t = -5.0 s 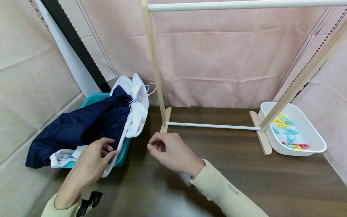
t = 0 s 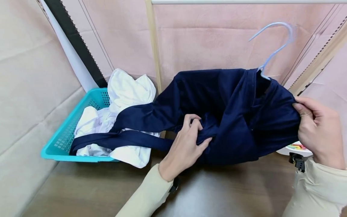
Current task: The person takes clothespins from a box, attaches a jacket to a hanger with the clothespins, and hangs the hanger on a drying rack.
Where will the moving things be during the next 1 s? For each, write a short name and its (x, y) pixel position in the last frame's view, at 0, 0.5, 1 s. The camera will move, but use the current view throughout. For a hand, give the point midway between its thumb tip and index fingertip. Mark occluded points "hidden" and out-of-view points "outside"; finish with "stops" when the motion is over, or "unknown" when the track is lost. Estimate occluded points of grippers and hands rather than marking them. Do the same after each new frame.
left hand: (204, 135) (167, 122) (124, 121)

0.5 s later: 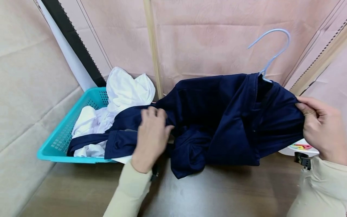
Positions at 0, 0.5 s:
left hand: (167, 122) (123, 121)
right hand: (293, 100) (300, 101)

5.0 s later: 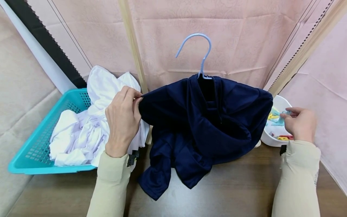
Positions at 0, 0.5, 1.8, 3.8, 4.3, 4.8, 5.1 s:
light blue hanger: (202, 74) (202, 74) (208, 77) (203, 73) stops
turquoise clothespin: (284, 116) (285, 102) (255, 90) (248, 85) stops
right hand: (282, 112) (286, 97) (261, 88) (267, 126) (267, 128) (270, 115) (271, 110)

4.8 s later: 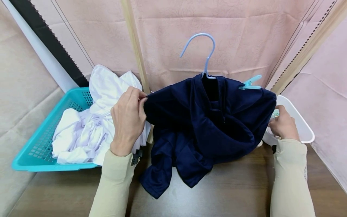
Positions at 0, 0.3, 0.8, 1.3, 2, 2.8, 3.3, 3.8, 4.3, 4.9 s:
navy blue jacket: (205, 125) (205, 124) (205, 125) (205, 125) (205, 124) (211, 126) (208, 126) (205, 126) (205, 128) (204, 136)
light blue hanger: (206, 73) (206, 74) (206, 73) (206, 73) (210, 74) (215, 77) (213, 78) (211, 78) (210, 85) (200, 91)
turquoise clothespin: (250, 84) (250, 84) (250, 84) (250, 84) (253, 85) (258, 90) (257, 90) (256, 91) (255, 104) (254, 121)
turquoise clothespin: (275, 113) (279, 109) (288, 99) (289, 87) (179, 97) (161, 92) (156, 93) (155, 92) (153, 92) (149, 93)
right hand: (272, 115) (273, 110) (288, 89) (295, 84) (184, 104) (157, 100) (176, 94) unknown

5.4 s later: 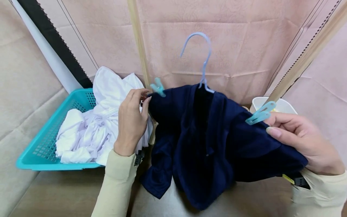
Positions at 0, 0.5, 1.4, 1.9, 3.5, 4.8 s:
navy blue jacket: (211, 139) (234, 127) (232, 124) (210, 118) (184, 122) (174, 113)
light blue hanger: (204, 83) (240, 56) (256, 48) (226, 58) (191, 48) (175, 37)
turquoise clothespin: (261, 114) (282, 92) (284, 86) (237, 96) (160, 88) (147, 71)
turquoise clothespin: (158, 88) (202, 59) (227, 49) (213, 52) (216, 45) (201, 37)
left hand: (149, 95) (188, 125) (173, 114) (213, 139) (152, 130) (137, 101)
right hand: (267, 133) (283, 117) (277, 110) (230, 117) (202, 105) (197, 121)

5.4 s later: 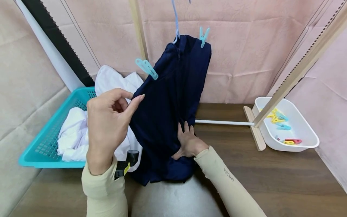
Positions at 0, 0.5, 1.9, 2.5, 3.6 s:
navy blue jacket: (169, 108) (175, 102) (174, 97) (176, 89) (179, 86)
turquoise clothespin: (204, 37) (206, 33) (207, 32) stops
left hand: (137, 100) (141, 100) (137, 96) (134, 93) (138, 95)
right hand: (174, 139) (183, 121) (158, 144) (189, 125) (189, 108)

